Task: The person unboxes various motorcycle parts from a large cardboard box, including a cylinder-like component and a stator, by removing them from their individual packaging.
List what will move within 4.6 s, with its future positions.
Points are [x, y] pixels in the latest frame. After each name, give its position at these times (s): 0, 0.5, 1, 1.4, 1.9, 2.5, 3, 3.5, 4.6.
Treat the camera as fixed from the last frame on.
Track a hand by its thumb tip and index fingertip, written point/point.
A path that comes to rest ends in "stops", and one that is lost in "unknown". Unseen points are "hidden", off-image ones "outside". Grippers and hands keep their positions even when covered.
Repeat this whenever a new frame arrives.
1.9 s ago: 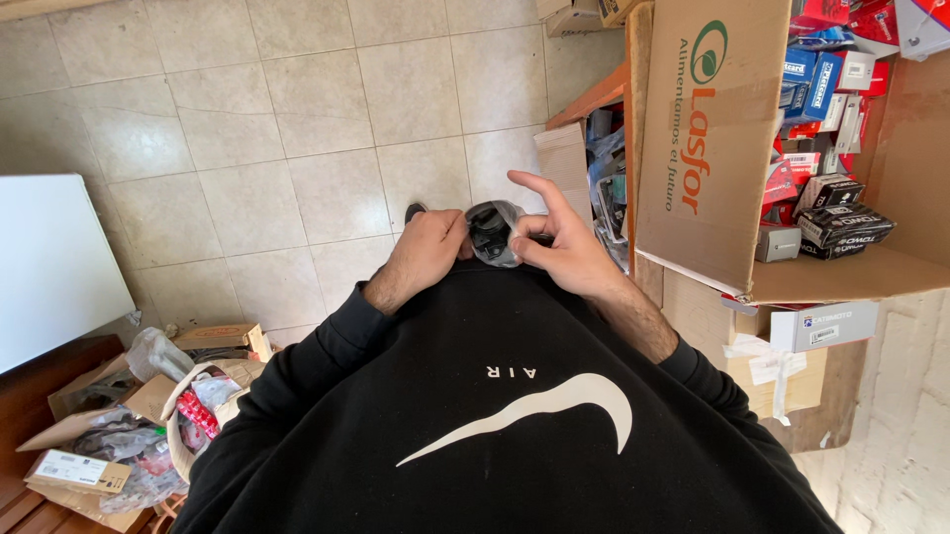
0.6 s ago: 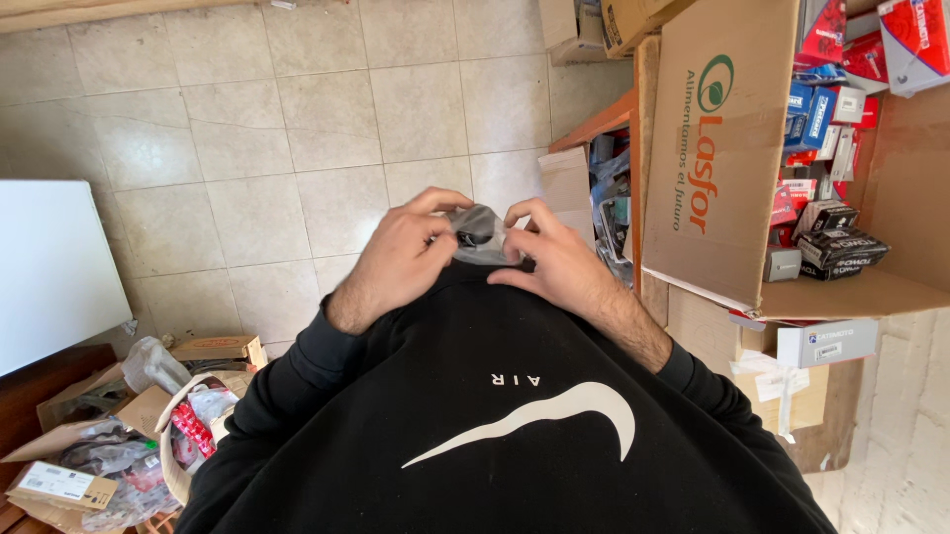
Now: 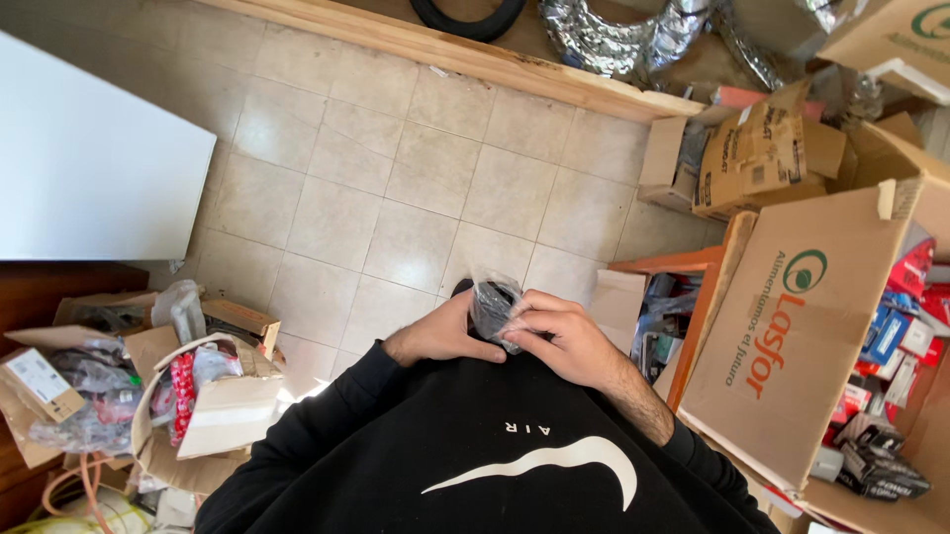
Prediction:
black part in clear plastic bag: [494, 310] [516, 352] [496, 428] [452, 464] [386, 524] outside outside [402, 533] [509, 353]
small black keys: hidden [572, 335] [513, 433] [458, 510] outside outside hidden hidden hidden
left hand: [503, 370]/[518, 303] [540, 381]/[507, 344] [530, 447]/[490, 408] [484, 485]/[447, 445] outside/[372, 502] outside outside [378, 525]/[405, 489] [485, 345]/[491, 297]
right hand: [508, 329]/[508, 335] [553, 339]/[539, 344] [492, 447]/[479, 442] [467, 510]/[402, 504] outside outside outside outside/[376, 504] [490, 366]/[517, 278]

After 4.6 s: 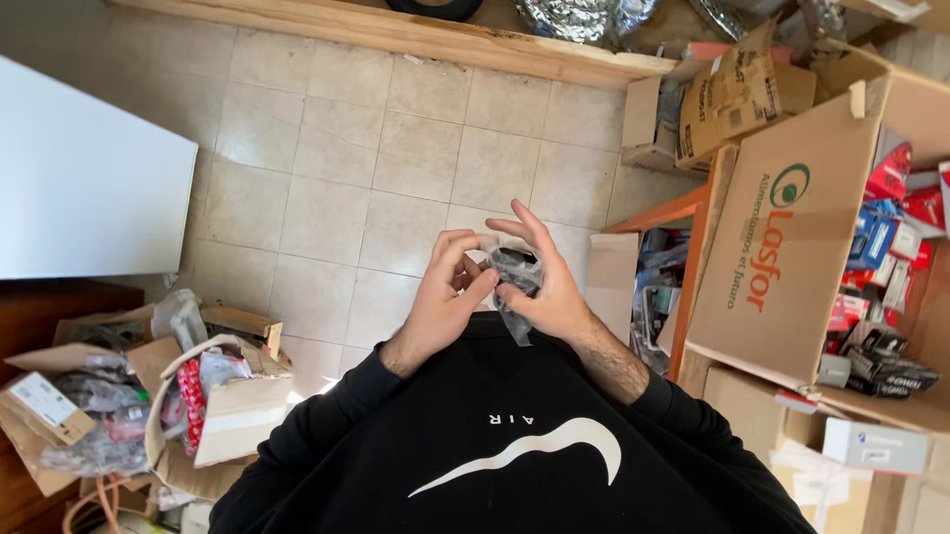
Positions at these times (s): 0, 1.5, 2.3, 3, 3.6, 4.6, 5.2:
black part in clear plastic bag: [514, 276] outside outside outside outside outside outside
grey and red Catimoto box: [876, 446] [876, 446] [890, 494] outside [784, 523] [787, 523] [811, 533]
left hand: [489, 272]/[490, 226] outside [937, 522]/outside outside outside outside outside
right hand: [497, 290]/[513, 201] outside outside outside outside outside outside

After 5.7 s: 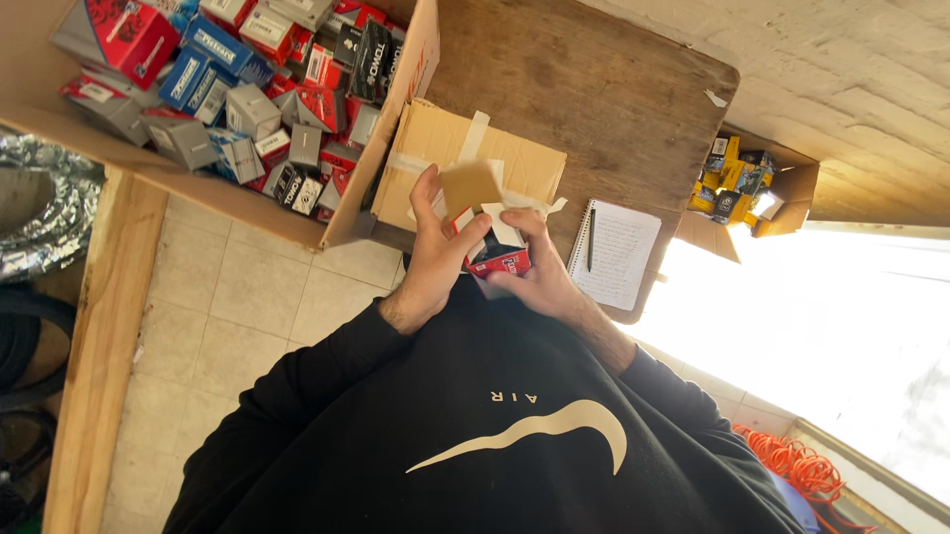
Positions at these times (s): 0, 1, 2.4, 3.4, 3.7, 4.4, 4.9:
grey and red Catimoto box: [491, 242] [472, 394] outside outside outside outside hidden
left hand: [487, 222]/[438, 171] [440, 357]/[456, 335] outside outside outside outside outside
right hand: [482, 287]/[500, 214] [479, 332]/[467, 326] outside outside outside outside outside

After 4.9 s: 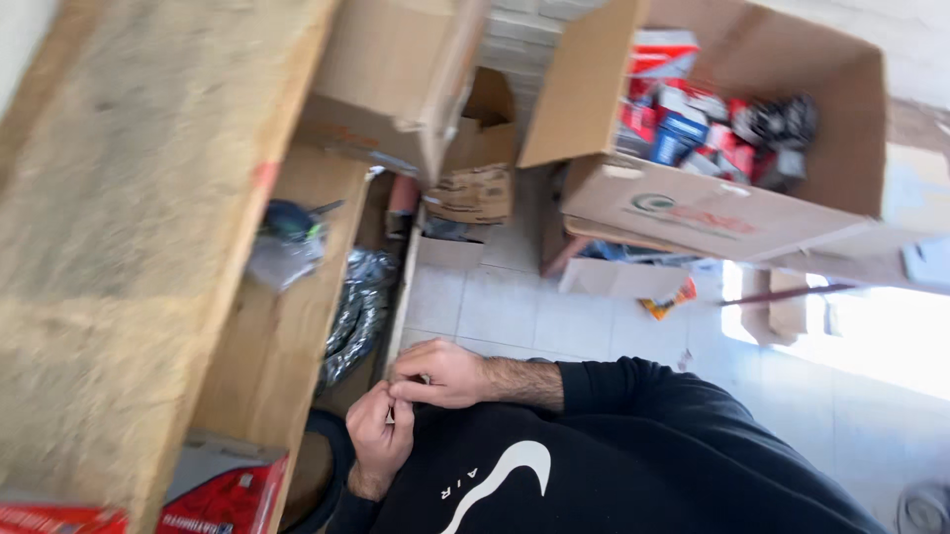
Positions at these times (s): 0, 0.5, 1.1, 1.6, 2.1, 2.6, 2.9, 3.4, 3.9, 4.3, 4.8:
grey and red Catimoto box: [645, 58] [645, 58] [645, 58] [645, 58] [645, 58] [649, 62] [725, 115] [871, 152] outside outside outside
left hand: [406, 388]/[402, 412] [714, 363]/[683, 368] [747, 211]/[727, 214] [676, 207]/[650, 205] [675, 182]/[652, 192] [679, 167]/[660, 172] [704, 135]/[668, 118] [849, 154]/[832, 128] outside/[916, 258] [946, 276]/[929, 265] outside
right hand: [387, 387]/[406, 393] [695, 350]/[694, 374] [775, 328]/[778, 333] [757, 222]/[765, 214] [697, 168]/[702, 190] [657, 73]/[657, 95] [745, 123]/[725, 114] [851, 177]/[799, 184] [936, 339]/[895, 291] outside outside

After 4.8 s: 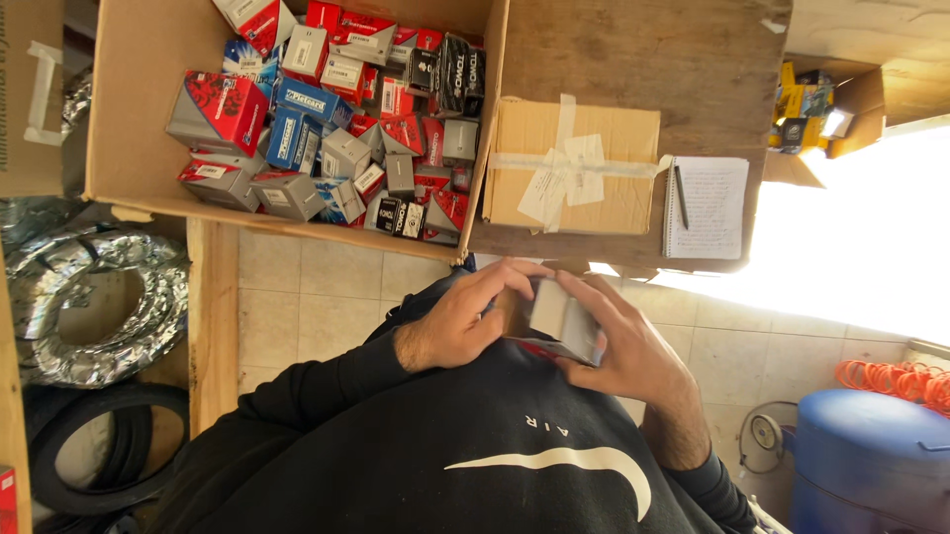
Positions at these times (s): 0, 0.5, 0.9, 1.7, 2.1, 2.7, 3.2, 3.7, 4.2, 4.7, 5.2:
grey and red Catimoto box: [557, 320] [542, 231] [587, 179] [637, 164] [632, 164] [619, 160] [572, 108] [558, 110] [534, 127] stops
black ignition switch with wires: hidden [532, 244] [580, 189] [661, 150] [669, 162] [733, 75] [720, 144] [695, 164] [645, 178] [626, 178] [613, 192]
clear plastic bag: hidden hidden hidden hidden hidden [737, 63] [716, 152] [689, 172] [648, 179] [628, 187] [628, 190]
left hand: [507, 310]/[533, 295] [538, 257]/[547, 232] [575, 216]/[571, 182] [644, 206]/[611, 126] [641, 213]/[605, 143] [627, 208]/[594, 139] [576, 156]/[572, 103] [563, 164]/[580, 97] [622, 212]/[616, 169] [607, 221]/[606, 164] [603, 223]/[599, 166]
right hand: [560, 363]/[560, 272] [546, 281]/[548, 210] [573, 223]/[632, 183] [656, 162]/[669, 160] [689, 142]/[701, 141] [835, 39]/[818, 45] [780, 82]/[768, 86] [747, 103]/[732, 114] [714, 137]/[702, 187] [617, 175]/[665, 175] [789, 110]/[813, 93]

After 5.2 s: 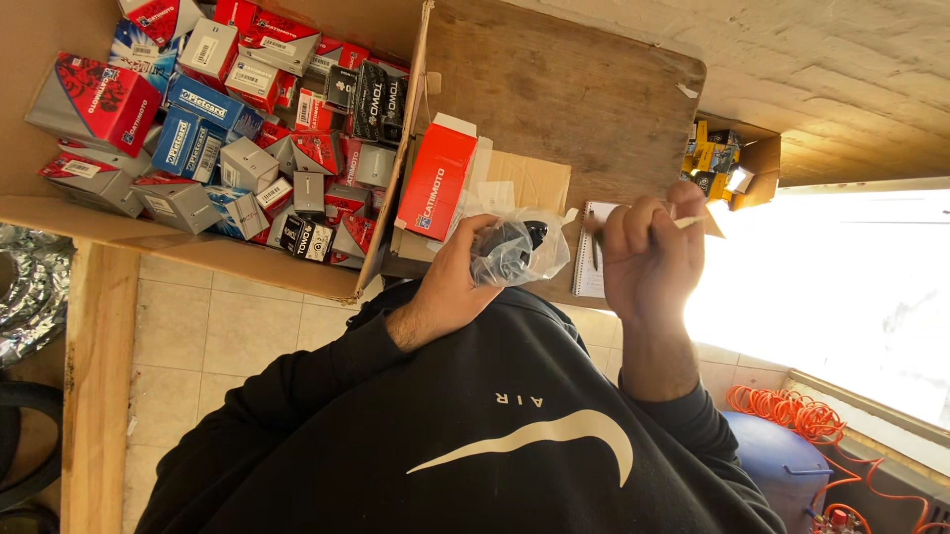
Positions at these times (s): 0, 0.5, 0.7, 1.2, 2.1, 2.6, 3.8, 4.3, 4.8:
black ignition switch with wires: [511, 249] [531, 261] [603, 221] [520, 264] [535, 280] [518, 266] [526, 263] [527, 285] [527, 286]
clear plastic bag: [524, 249] [514, 265] [480, 284] hidden hidden hidden hidden hidden hidden
left hand: [499, 278]/[499, 223] [499, 305]/[510, 229] [463, 272]/[454, 292] [535, 294]/[534, 226] [533, 308]/[531, 274] [529, 291]/[543, 277] [523, 281]/[529, 287] [523, 320]/[526, 265] [505, 324]/[515, 267]
right hand: [655, 208]/[675, 197] [553, 238]/[557, 240] [680, 200]/[658, 208] [545, 232]/[525, 256] [533, 291]/[532, 262] [512, 268]/[514, 255] [515, 276]/[518, 255] [526, 280]/[523, 265] [554, 277]/[535, 253]

